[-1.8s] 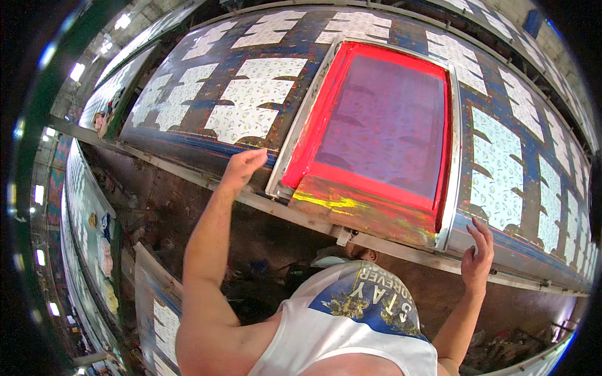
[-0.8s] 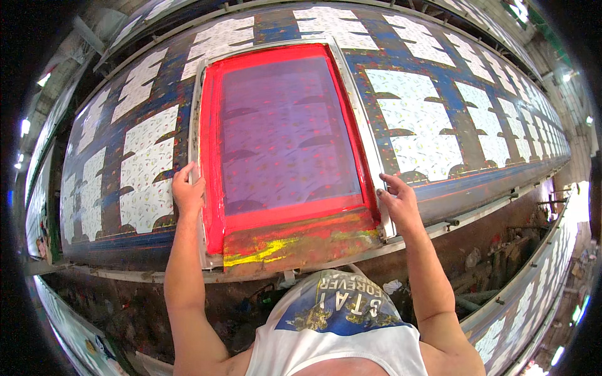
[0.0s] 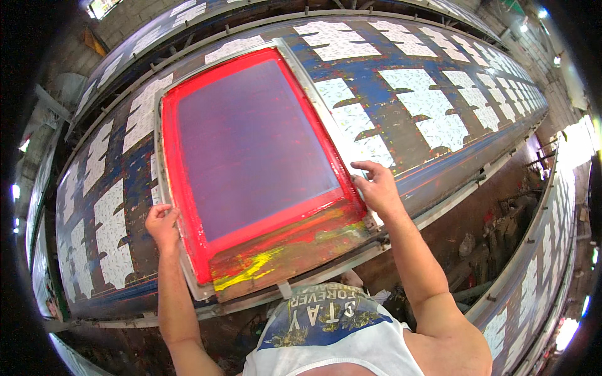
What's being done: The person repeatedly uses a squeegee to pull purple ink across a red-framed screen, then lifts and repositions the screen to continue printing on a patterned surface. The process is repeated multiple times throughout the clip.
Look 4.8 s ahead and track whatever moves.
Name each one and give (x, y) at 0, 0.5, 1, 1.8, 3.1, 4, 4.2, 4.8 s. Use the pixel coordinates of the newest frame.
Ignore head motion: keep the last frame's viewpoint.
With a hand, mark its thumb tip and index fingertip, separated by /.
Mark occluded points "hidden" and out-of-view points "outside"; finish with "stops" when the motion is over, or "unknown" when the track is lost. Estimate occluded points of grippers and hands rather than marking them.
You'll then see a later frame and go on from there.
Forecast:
red-bordered printing screen with metal frame: (256, 160) (332, 143) (338, 144) (332, 149) (326, 145) (317, 142) (321, 142) (325, 141)
paint-stained wooden squeegee: (292, 252) (365, 233) (368, 231) (373, 217) (312, 99) (309, 84) (331, 114) (373, 206)
left hand: (175, 209)/(170, 208) (243, 192)/(235, 191) (250, 190)/(244, 191) (263, 186)/(254, 179) (255, 193)/(254, 180) (258, 189)/(257, 178) (258, 185)/(257, 175) (269, 178)/(258, 169)
right hand: (354, 178)/(353, 165) (417, 167)/(414, 158) (422, 167)/(418, 157) (396, 219)/(380, 208) (317, 99)/(307, 95) (316, 83)/(309, 83) (337, 112)/(327, 111) (389, 218)/(369, 210)

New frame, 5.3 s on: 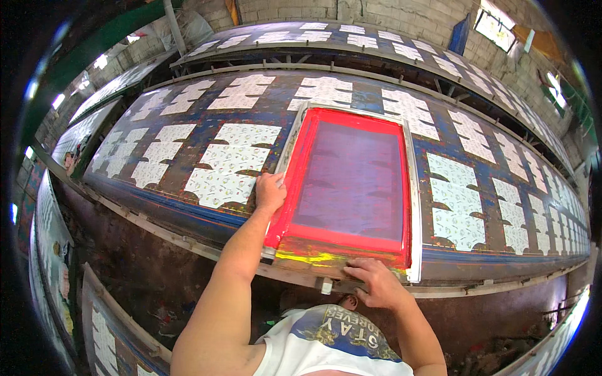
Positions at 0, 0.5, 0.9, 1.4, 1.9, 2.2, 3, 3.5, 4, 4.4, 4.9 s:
red-bordered printing screen with metal frame: (348, 186) (348, 189) (355, 188) (399, 185) (450, 200) (457, 201) (449, 211) (457, 208) (457, 209) (456, 208) (452, 206)
paint-stained wooden squeegee: (340, 263) (335, 268) (335, 277) (379, 267) (436, 279) (442, 278) (443, 280) (459, 268) (460, 275) (459, 220) (454, 165)
left hand: (282, 186)/(281, 175) (278, 187)/(276, 178) (274, 190)/(272, 185) (304, 182)/(301, 178) (383, 203)/(380, 199) (392, 205)/(391, 201) (401, 211)/(400, 210) (406, 211)/(404, 200) (409, 208)/(409, 201) (405, 212)/(407, 202) (405, 213)/(406, 204)
right hand: (361, 292)/(347, 268) (413, 258)/(418, 243) (414, 255)/(416, 245) (453, 240)/(453, 231) (488, 253)/(487, 246) (492, 256)/(492, 250) (473, 293)/(475, 278) (480, 271)/(477, 259) (477, 275)/(472, 262) (470, 223)/(466, 210) (458, 169)/(451, 160)

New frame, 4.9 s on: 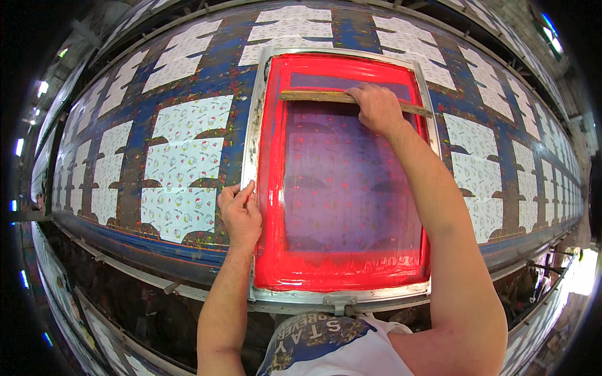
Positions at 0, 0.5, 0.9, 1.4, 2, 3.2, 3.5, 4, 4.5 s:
red-bordered printing screen with metal frame: (346, 171) (347, 173) (344, 172) (348, 177) (353, 181) (357, 178) (362, 181) (426, 171) (476, 185)
paint-stained wooden squeegee: (357, 99) (359, 101) (355, 78) (363, 132) (356, 276) (345, 286) (347, 290) (407, 275) (463, 269)
left hand: (252, 196)/(252, 183) (251, 194)/(252, 183) (252, 196)/(252, 184) (252, 190)/(252, 179) (262, 181)/(253, 168) (246, 192)/(240, 180) (242, 195)/(238, 188) (296, 175)/(292, 173) (395, 195)/(395, 194)
right hand: (363, 104)/(350, 92) (365, 106)/(352, 95) (364, 83)/(354, 77) (369, 138)/(360, 127) (367, 285)/(354, 270) (428, 260)/(432, 244) (434, 263)/(434, 250) (480, 244)/(480, 234) (503, 240)/(503, 233)

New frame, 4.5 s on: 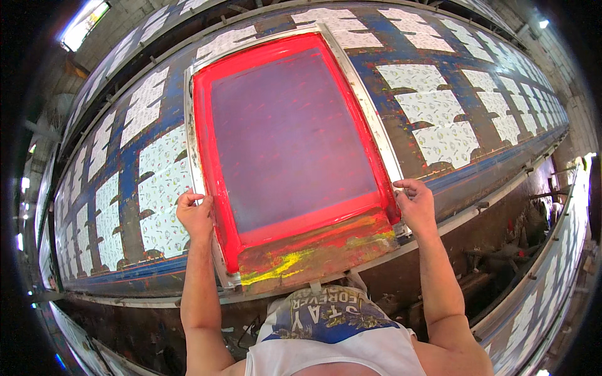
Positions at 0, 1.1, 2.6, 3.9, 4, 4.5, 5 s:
red-bordered printing screen with metal frame: (290, 149) (311, 151) (301, 149) (301, 150) (305, 152) (314, 152) (309, 142)
paint-stained wooden squeegee: (320, 252) (340, 248) (294, 93) (296, 99) (303, 117) (337, 223) (342, 245)
left hand: (208, 199)/(201, 199) (228, 186)/(214, 172) (222, 183)/(224, 170) (219, 178)/(221, 165) (218, 176)/(220, 164) (227, 168)/(224, 162) (225, 180)/(216, 172)
right hand: (397, 194)/(395, 185) (372, 255)/(351, 243) (303, 93)/(292, 90) (306, 100)/(302, 96) (314, 119)/(309, 115) (352, 226)/(336, 216) (360, 261)/(337, 247)

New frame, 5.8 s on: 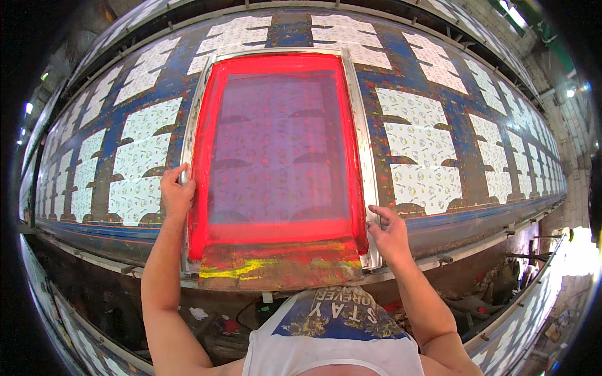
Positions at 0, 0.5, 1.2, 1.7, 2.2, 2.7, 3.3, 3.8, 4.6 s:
red-bordered printing screen with metal frame: (277, 158) (293, 156) (410, 150) (432, 159) (432, 161) (421, 160) (423, 162) (420, 159) (414, 153)
paint-stained wooden squeegee: (280, 266) (283, 266) (406, 245) (429, 245) (430, 242) (442, 239) (440, 240) (430, 158) (412, 81)
left hand: (190, 179)/(185, 165) (187, 175)/(183, 169) (307, 161)/(302, 156) (343, 168)/(342, 165) (348, 171)/(345, 170) (355, 172)/(351, 157) (357, 168)/(357, 156) (352, 172)/(356, 160) (346, 178)/(356, 162)
right hand: (371, 225)/(372, 207) (382, 223)/(381, 207) (464, 204)/(462, 197) (477, 208)/(476, 200) (477, 211)/(479, 200) (459, 249)/(453, 235) (453, 247)/(445, 231) (438, 163)/(428, 152) (415, 83)/(408, 78)

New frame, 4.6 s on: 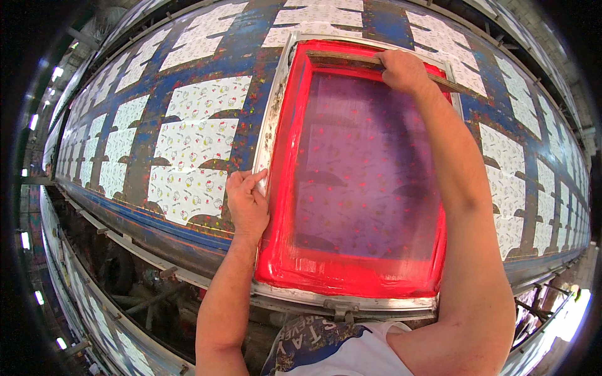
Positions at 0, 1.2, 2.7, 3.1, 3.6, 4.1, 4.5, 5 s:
red-bordered printing screen with metal frame: (361, 167) (373, 181) (382, 186) (375, 179) (413, 185) (491, 199) (509, 210) (511, 211)
paint-stained wooden squeegee: (386, 67) (366, 276) (356, 295) (355, 297) (382, 300) (470, 289) (490, 288) (492, 285)
left hand: (252, 188)/(264, 172) (263, 164)/(265, 149) (256, 176)/(248, 156) (258, 179)/(252, 164) (262, 170)/(256, 167) (394, 185)/(391, 182) (443, 203)/(443, 203) (445, 206)/(442, 206)
right hand: (387, 70)/(380, 62) (369, 288)/(364, 275) (447, 277)/(458, 256) (443, 267)/(450, 250) (472, 272)/(476, 257) (514, 258)/(515, 249) (524, 260)/(525, 253) (525, 262)/(529, 251)

